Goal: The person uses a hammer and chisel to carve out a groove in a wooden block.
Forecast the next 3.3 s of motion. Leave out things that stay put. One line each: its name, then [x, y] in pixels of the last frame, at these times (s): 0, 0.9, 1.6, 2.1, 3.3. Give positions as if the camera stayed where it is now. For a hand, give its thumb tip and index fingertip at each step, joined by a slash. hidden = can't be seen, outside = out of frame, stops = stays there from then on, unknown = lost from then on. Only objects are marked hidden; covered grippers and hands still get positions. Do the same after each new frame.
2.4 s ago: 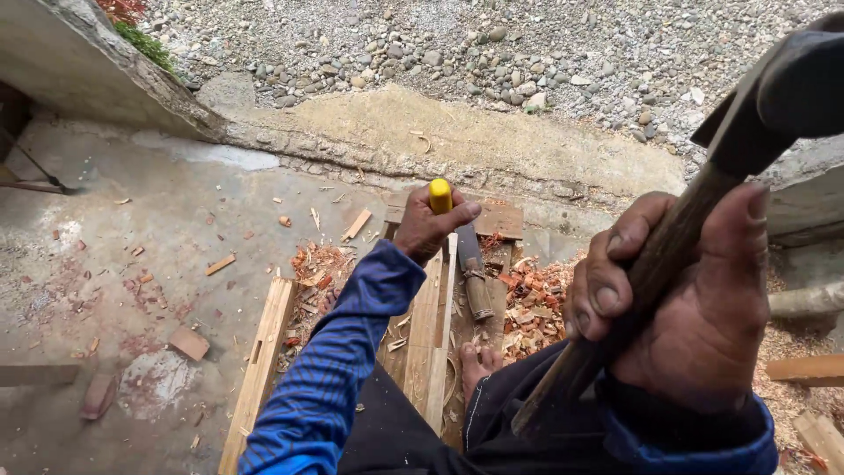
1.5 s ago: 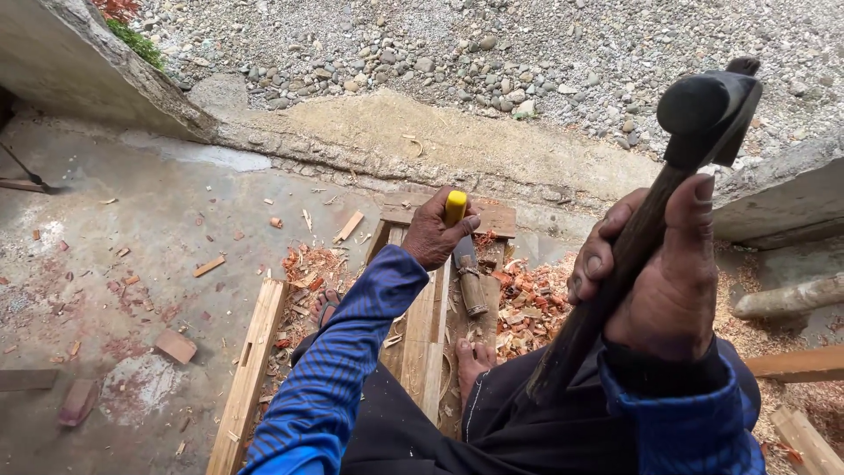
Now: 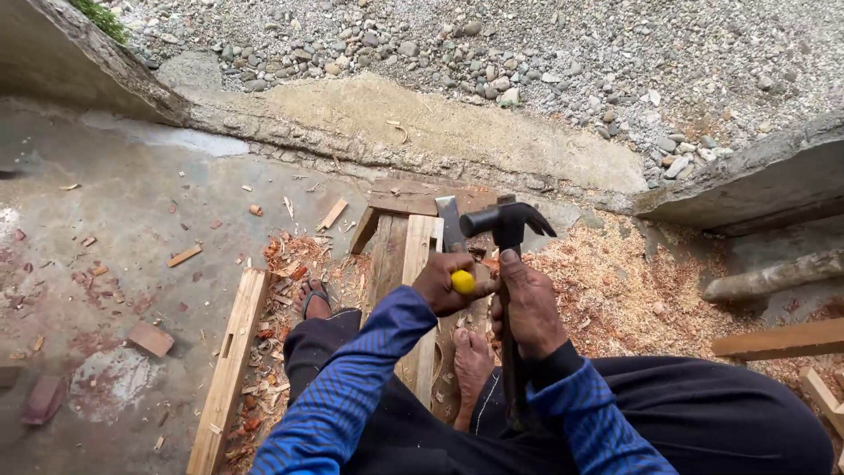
claw hammer with dark wooden handle: [509, 270] [514, 266] [558, 285] [658, 268] [527, 205]
yellow-handled chisel: [459, 284] [446, 209] [433, 374] [410, 202] [442, 164]
left hand: [489, 283]/[464, 279] [482, 214]/[454, 217] [465, 380]/[434, 363] [441, 198]/[428, 190] [472, 156]/[457, 168]
right hand: [505, 259]/[492, 292] [513, 259]/[497, 286] [586, 254]/[539, 288] [676, 273]/[696, 244] [510, 238]/[522, 229]

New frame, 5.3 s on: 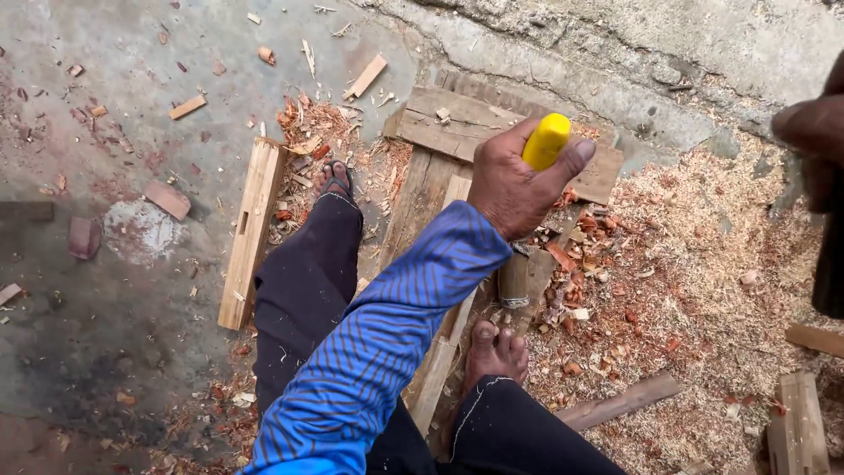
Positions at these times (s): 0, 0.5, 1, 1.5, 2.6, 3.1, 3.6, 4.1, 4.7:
claw hammer with dark wooden handle: hidden [735, 93] [591, 164] [709, 65] [660, 154] [594, 184] [679, 290] [675, 294] [691, 97]
yellow-handled chisel: [539, 153] [535, 151] [524, 165] [526, 148] [523, 172] [504, 203] [490, 197] [514, 160] [512, 161]
left hand: [590, 151]/[569, 156] [578, 149]/[558, 151] [566, 160]/[553, 158] [564, 159]/[539, 170] [557, 190]/[534, 192] [535, 211]/[523, 204] [544, 187]/[517, 214] [567, 157]/[541, 174] [550, 156]/[535, 153]

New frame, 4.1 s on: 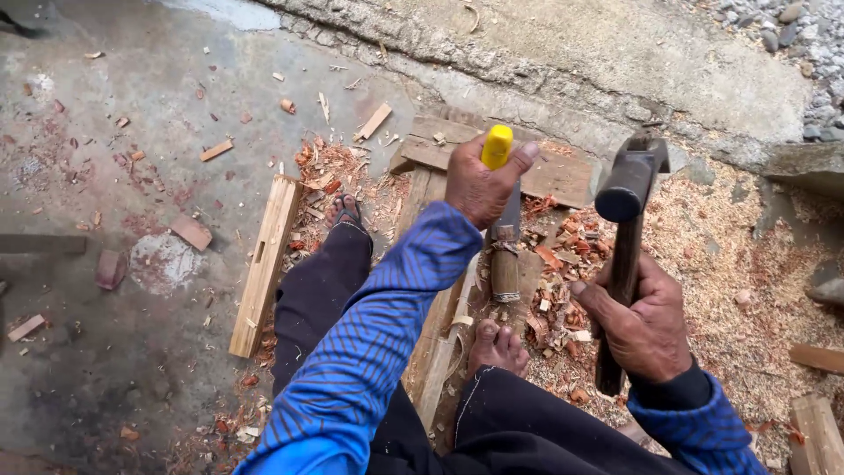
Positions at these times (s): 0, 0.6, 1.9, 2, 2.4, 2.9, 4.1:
claw hammer with dark wooden handle: [626, 251] [617, 98] [648, 116] [652, 108] [601, 112] [546, 185] [550, 206]
yellow-handled chisel: [493, 156] [493, 160] [493, 169] [493, 165] [493, 160] [485, 188] [489, 207]
left hand: [534, 150]/[516, 167] [522, 151]/[512, 154] [521, 158]/[512, 164] [523, 159]/[514, 160] [521, 163]/[510, 169] [514, 176]/[504, 174] [513, 196]/[501, 195]
right hand: [576, 286]/[599, 285] [584, 169]/[609, 159] [619, 179]/[642, 170] [620, 179]/[645, 171] [585, 200]/[601, 187] [576, 224]/[587, 209] [579, 250]/[588, 234]

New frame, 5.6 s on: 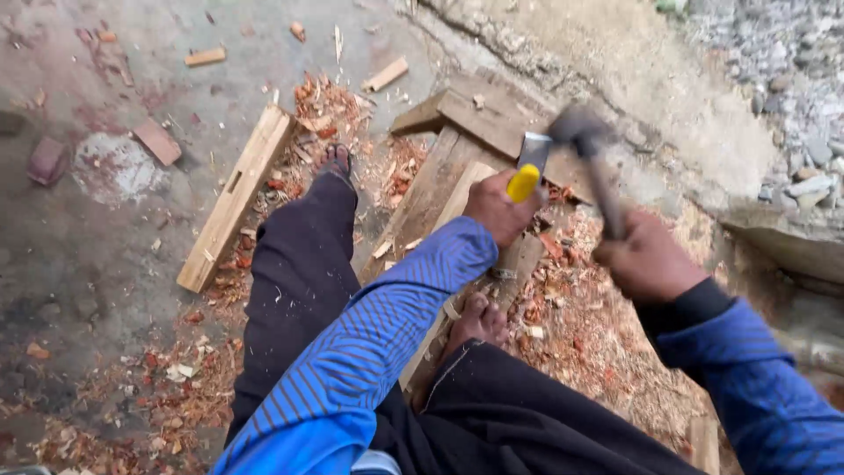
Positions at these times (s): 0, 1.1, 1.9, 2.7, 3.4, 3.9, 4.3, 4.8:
claw hammer with dark wooden handle: [600, 189] [589, 289] [604, 293] [604, 179] [599, 191] [717, 171] [679, 169] [591, 175]
yellow-handled chisel: [518, 189] [508, 227] [566, 164] [553, 159] [542, 166] [556, 178] [550, 167] [532, 158]
left hand: [539, 196]/[526, 196] [547, 247]/[511, 270] [608, 176]/[579, 179] [588, 159]/[571, 159] [570, 167]/[561, 165] [588, 179]/[562, 182] [581, 169]/[559, 172] [561, 162]/[546, 167]
right hand: [599, 256]/[610, 247] [559, 354]/[571, 348] [572, 340]/[583, 332] [621, 225]/[632, 218] [610, 242]/[621, 233] [648, 229]/[668, 223] [649, 210]/[663, 206] [612, 228]/[619, 222]

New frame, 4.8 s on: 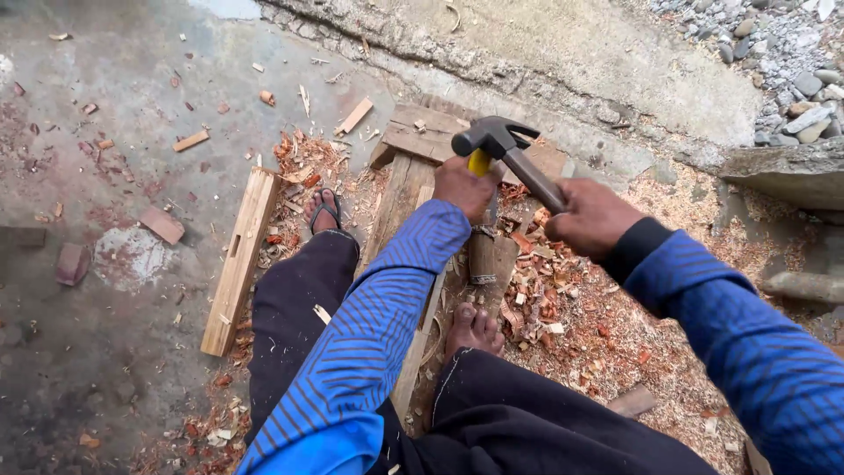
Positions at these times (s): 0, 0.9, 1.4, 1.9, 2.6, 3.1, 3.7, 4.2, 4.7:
claw hammer with dark wooden handle: [527, 172] [624, 128] [560, 189] [539, 191] [529, 208] [604, 171] [537, 198] [519, 225] [532, 195]
yellow-handled chisel: [476, 168] [477, 173] [477, 207] [473, 196] [469, 207] [472, 209] [462, 213] [471, 225] [462, 220]
left hand: [502, 165]/[493, 173] [498, 184]/[484, 194] [510, 209]/[495, 215] [494, 187]/[485, 186] [489, 201]/[481, 200] [493, 206]/[477, 212] [482, 210]/[475, 202] [486, 223]/[477, 219] [482, 220]/[468, 217]
right hand: [559, 218]/[566, 211] [584, 194]/[597, 186] [555, 257]/[570, 247] [563, 251]/[573, 240] [556, 257]/[565, 247] [561, 253]/[571, 241] [552, 269]/[566, 259] [543, 275]/[538, 241] [549, 263]/[555, 247]

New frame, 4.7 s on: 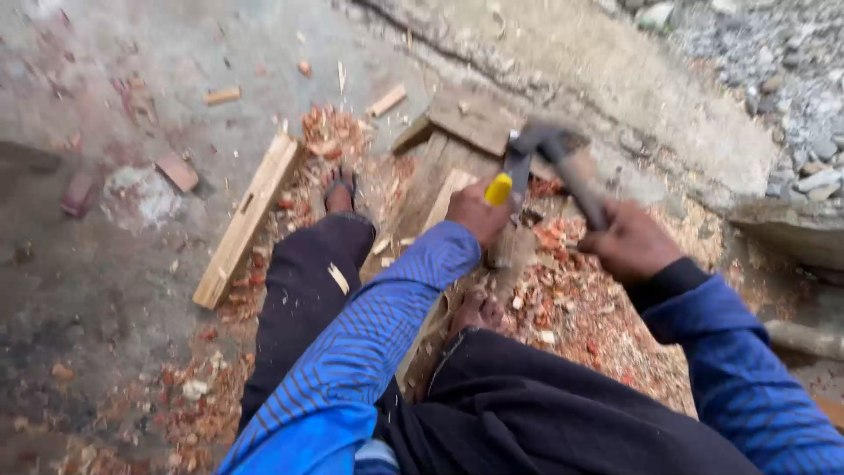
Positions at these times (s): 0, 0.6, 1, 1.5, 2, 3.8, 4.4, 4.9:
claw hammer with dark wooden handle: [571, 178] [551, 208] [589, 174] [530, 231] [494, 297] outside [511, 377] [484, 371]
yellow-handled chisel: [494, 195] [488, 208] [492, 197] [486, 206] [485, 236] [456, 310] [453, 317] [440, 347]
left hand: [516, 197]/[500, 194] [511, 204]/[502, 199] [513, 209]/[500, 209] [511, 204]/[495, 206] [529, 246]/[493, 260] [494, 326]/[468, 320] [483, 339]/[476, 325] [480, 366]/[482, 335]
right hand: [577, 246]/[584, 233] [572, 260]/[585, 250] [579, 251]/[591, 241] [535, 280]/[541, 259] [540, 362]/[545, 351] outside [513, 430]/[509, 421] [491, 408]/[495, 412]

